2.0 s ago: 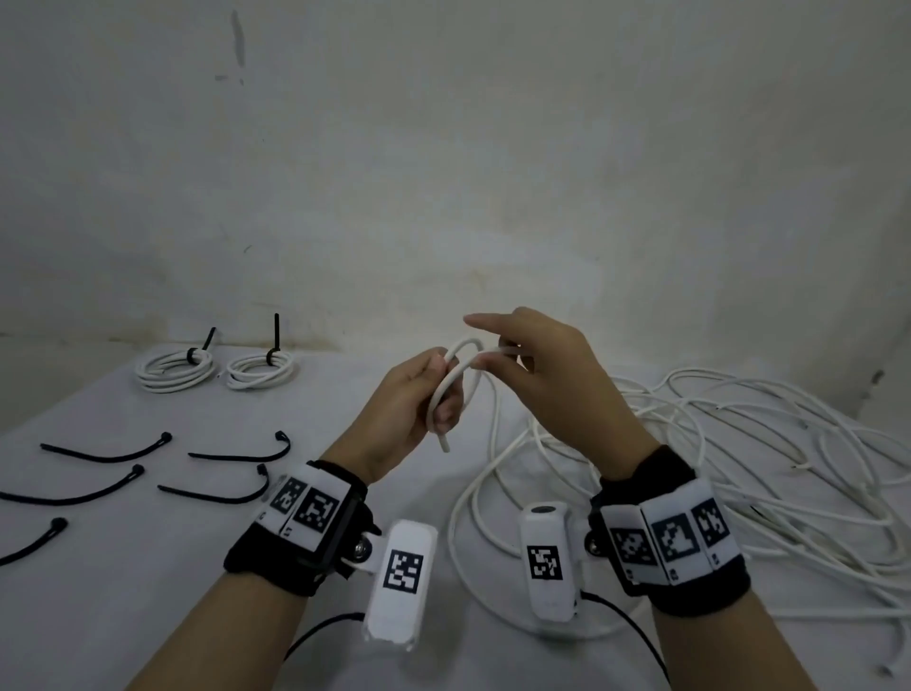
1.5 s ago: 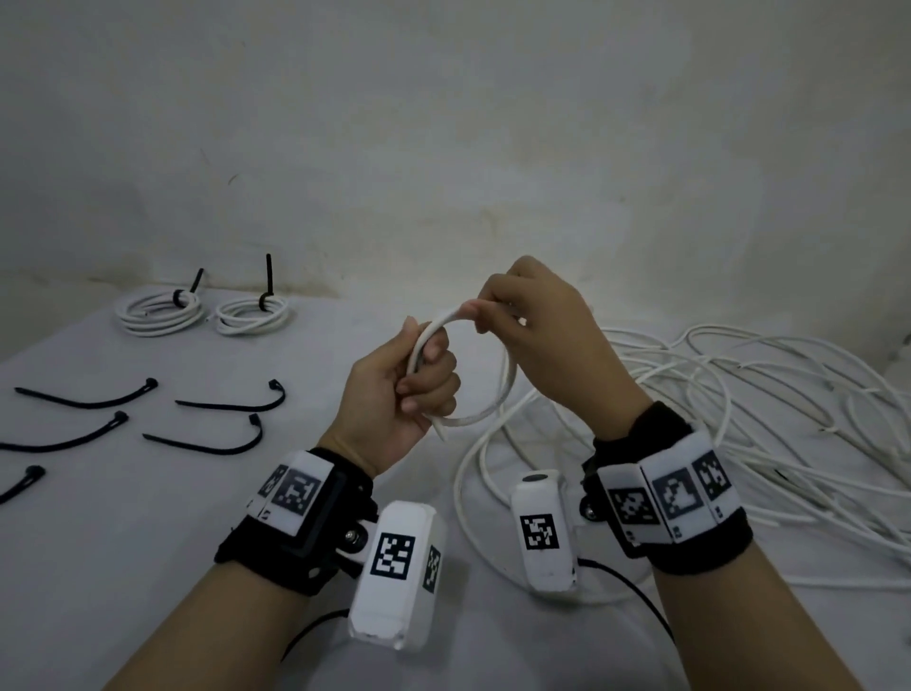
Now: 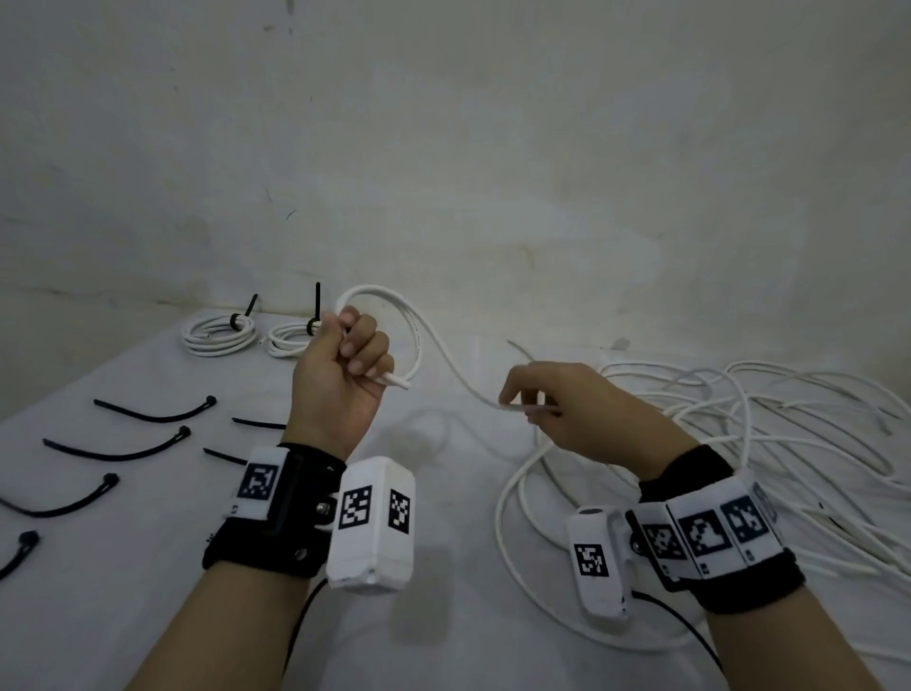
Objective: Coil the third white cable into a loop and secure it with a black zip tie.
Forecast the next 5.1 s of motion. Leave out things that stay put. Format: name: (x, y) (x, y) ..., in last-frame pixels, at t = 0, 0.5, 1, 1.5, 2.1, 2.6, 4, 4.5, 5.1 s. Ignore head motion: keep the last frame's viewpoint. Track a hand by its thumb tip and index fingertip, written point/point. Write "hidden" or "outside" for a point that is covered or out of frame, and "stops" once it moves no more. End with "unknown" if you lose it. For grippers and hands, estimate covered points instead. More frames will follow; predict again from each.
white cable: (387, 335) (475, 390) (500, 402) (502, 408) (508, 411) (436, 356) (364, 325) (438, 360) (506, 411)
left hand: (336, 308)/(348, 326) (450, 346)/(466, 376) (467, 353)/(471, 385) (486, 350)/(497, 375) (477, 344)/(496, 389) (384, 311)/(395, 343) (297, 297)/(322, 324) (396, 307)/(406, 344) (469, 324)/(496, 378)
right hand: (526, 406)/(500, 402) (489, 411)/(481, 411) (507, 344)/(513, 356) (525, 353)/(508, 366) (508, 350)/(506, 363) (559, 384)/(550, 371) (549, 427)/(505, 399) (528, 397)/(465, 427) (472, 359)/(486, 336)

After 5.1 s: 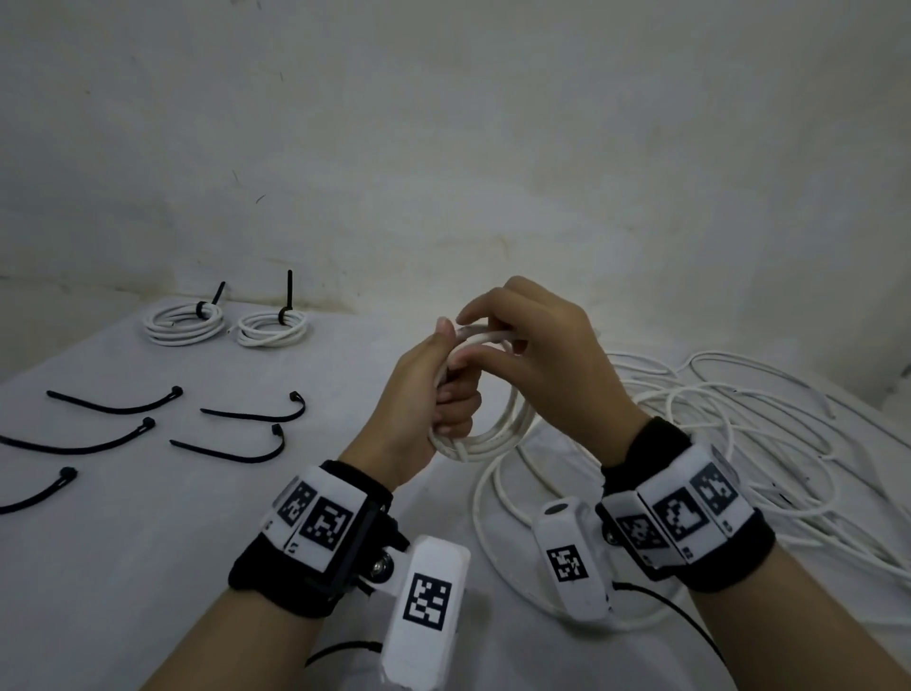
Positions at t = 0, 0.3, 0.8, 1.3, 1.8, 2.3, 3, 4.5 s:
white cable: (483, 396) (486, 398) (482, 397) (481, 409) (491, 406) (413, 334) (389, 328) (514, 432)
left hand: (447, 311)/(473, 365) (433, 304)/(452, 372) (474, 329)/(471, 381) (465, 346)/(462, 385) (464, 331)/(483, 378) (353, 282)/(373, 320) (323, 283)/(346, 318) (491, 346)/(500, 401)
right hand: (449, 345)/(464, 323) (445, 328)/(476, 329) (488, 339)/(475, 344) (478, 354)/(477, 367) (499, 351)/(492, 357) (582, 369)/(576, 359) (533, 380)/(508, 373) (485, 374)/(507, 358)

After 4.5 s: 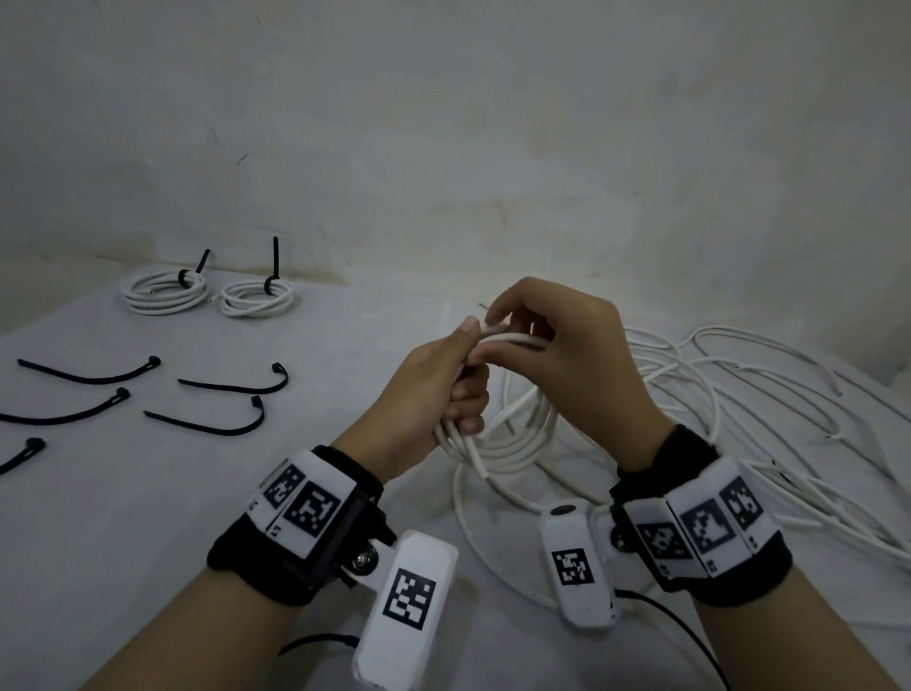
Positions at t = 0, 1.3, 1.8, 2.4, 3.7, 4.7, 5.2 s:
white cable: (498, 406) (479, 375) (473, 377) (432, 336) (403, 310) (384, 311) (458, 376)
left hand: (475, 314)/(483, 372) (464, 319)/(482, 308) (445, 298)/(458, 342) (378, 265)/(390, 309) (333, 256)/(346, 300) (348, 263)/(366, 295) (443, 306)/(451, 349)
right hand: (468, 343)/(493, 327) (508, 342)/(471, 291) (497, 337)/(461, 291) (577, 331)/(574, 332) (555, 297)/(545, 293) (471, 365)/(431, 368) (466, 368)/(477, 353)

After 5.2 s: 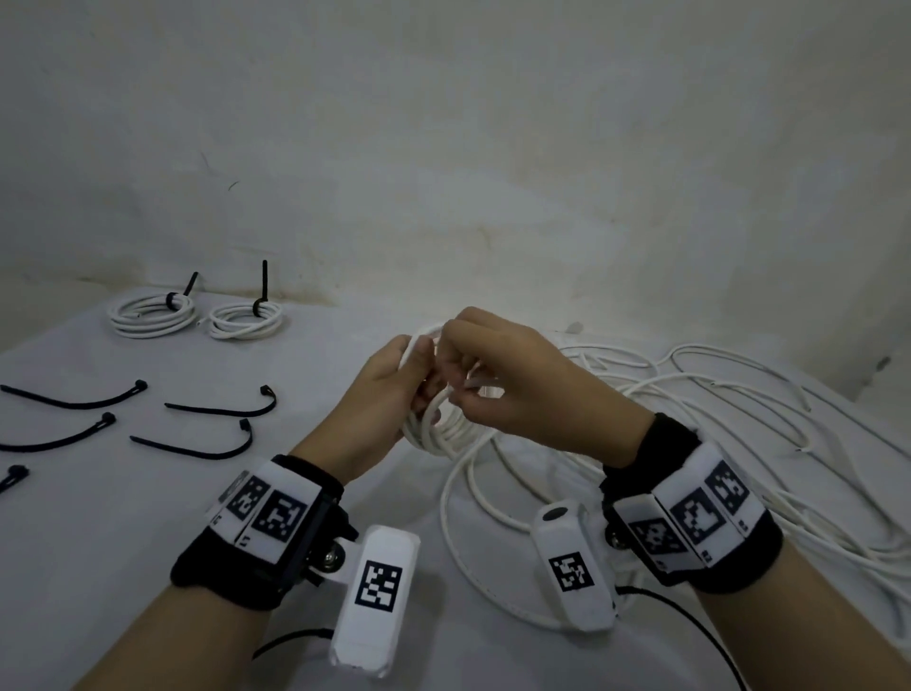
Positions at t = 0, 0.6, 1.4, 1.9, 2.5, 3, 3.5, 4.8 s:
white cable: (444, 399) (461, 414) (611, 385) (734, 363) (807, 362) (754, 369) (771, 367) (706, 362)
left hand: (429, 331)/(437, 372) (486, 369)/(488, 375) (646, 313)/(637, 354) (638, 431)/(655, 428) (602, 387)/(609, 397) (589, 367)/(584, 386) (587, 364)/(582, 389) (534, 311)/(532, 311)
right hand: (452, 391)/(461, 377) (469, 363)/(476, 341) (630, 298)/(621, 354) (827, 308)/(790, 368) outside/(860, 375) (848, 329)/(809, 385) (872, 332)/(833, 389) (797, 317)/(776, 380)

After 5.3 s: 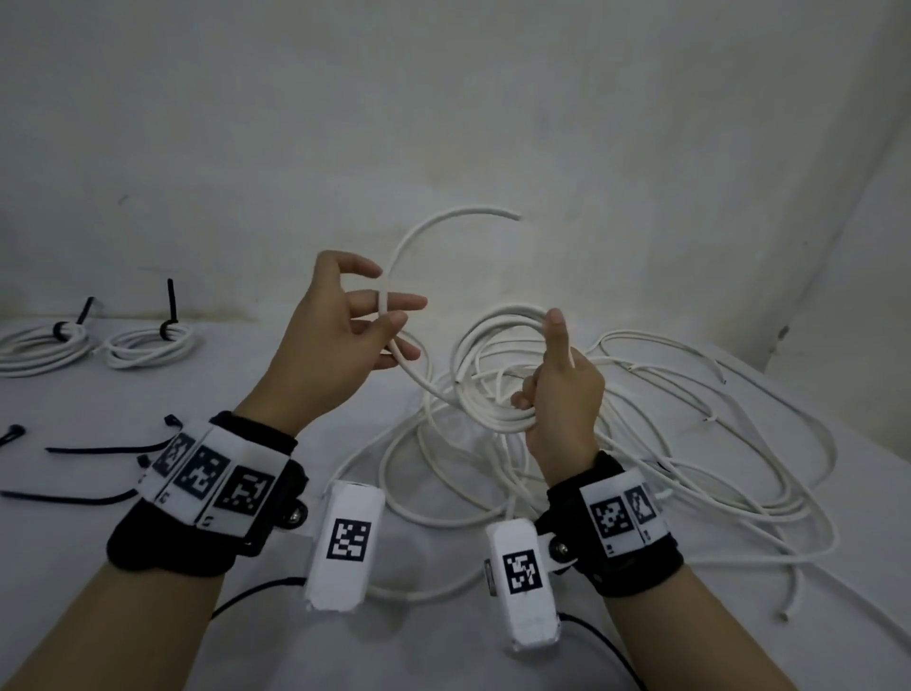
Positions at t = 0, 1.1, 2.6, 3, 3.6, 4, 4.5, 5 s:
white cable: (501, 366) (464, 380) (457, 377) (428, 354) (432, 377) (432, 378) (399, 415) (395, 422)
black zip tie: (83, 500) (83, 500) (83, 500) (83, 500) (83, 500) (83, 500) (83, 500) (171, 465)
left hand: (400, 309)/(381, 282) (454, 326)/(462, 320) (441, 316)/(450, 310) (419, 314)/(420, 292) (430, 309)/(439, 318) (429, 314)/(440, 312) (348, 364)/(362, 355) (139, 506)/(138, 482)
right hand: (553, 308)/(528, 353) (465, 348)/(487, 353) (480, 352)/(480, 338) (449, 299)/(434, 324) (461, 304)/(444, 344) (471, 304)/(441, 353) (447, 325)/(431, 396) (446, 335)/(427, 401)

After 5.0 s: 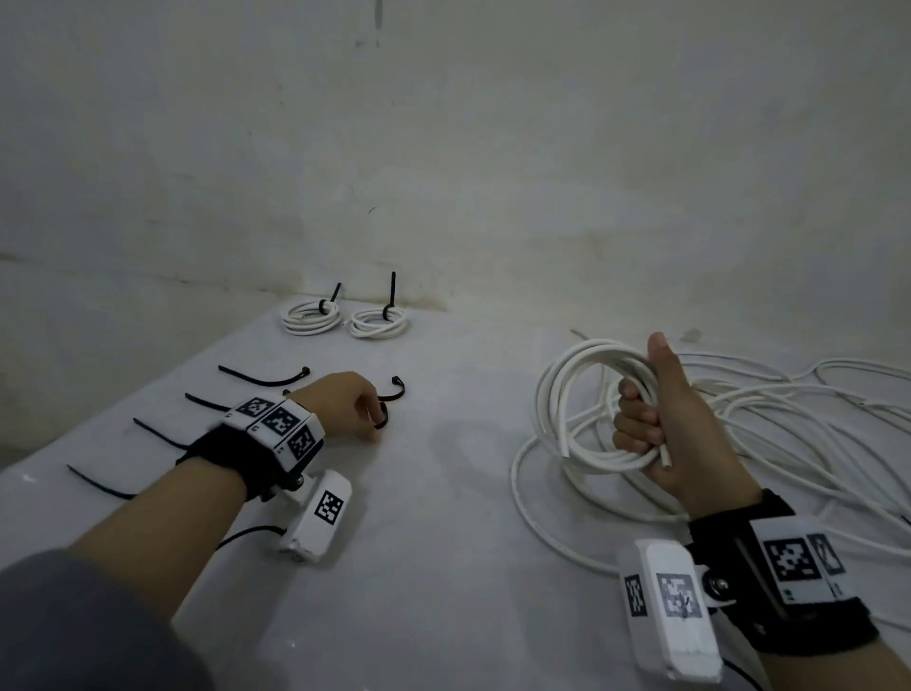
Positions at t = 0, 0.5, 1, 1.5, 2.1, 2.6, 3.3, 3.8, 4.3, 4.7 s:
white cable: (596, 406) (598, 404) (629, 392) (596, 406) (598, 407) (592, 462) (579, 464) (578, 477) (581, 487) (583, 473)
black zip tie: (380, 417) (460, 336) (597, 362) (612, 347) (605, 322) (612, 361) (590, 381) (591, 389) (596, 401) (600, 408)
left hand: (380, 438)/(379, 421) (457, 323)/(451, 319) (607, 399)/(586, 383) (608, 377)/(586, 367) (604, 351)/(609, 333) (600, 393)/(599, 413) (595, 382)/(609, 400) (585, 388)/(606, 417) (600, 400)/(610, 433) (608, 409)/(594, 423)
right hand: (657, 332)/(631, 392) (660, 333)/(634, 392) (693, 326)/(661, 386) (640, 328)/(630, 385) (638, 335)/(594, 343) (617, 357)/(618, 347) (606, 376)/(605, 365) (595, 384)/(603, 374) (603, 383)/(597, 364) (599, 376)/(607, 380)

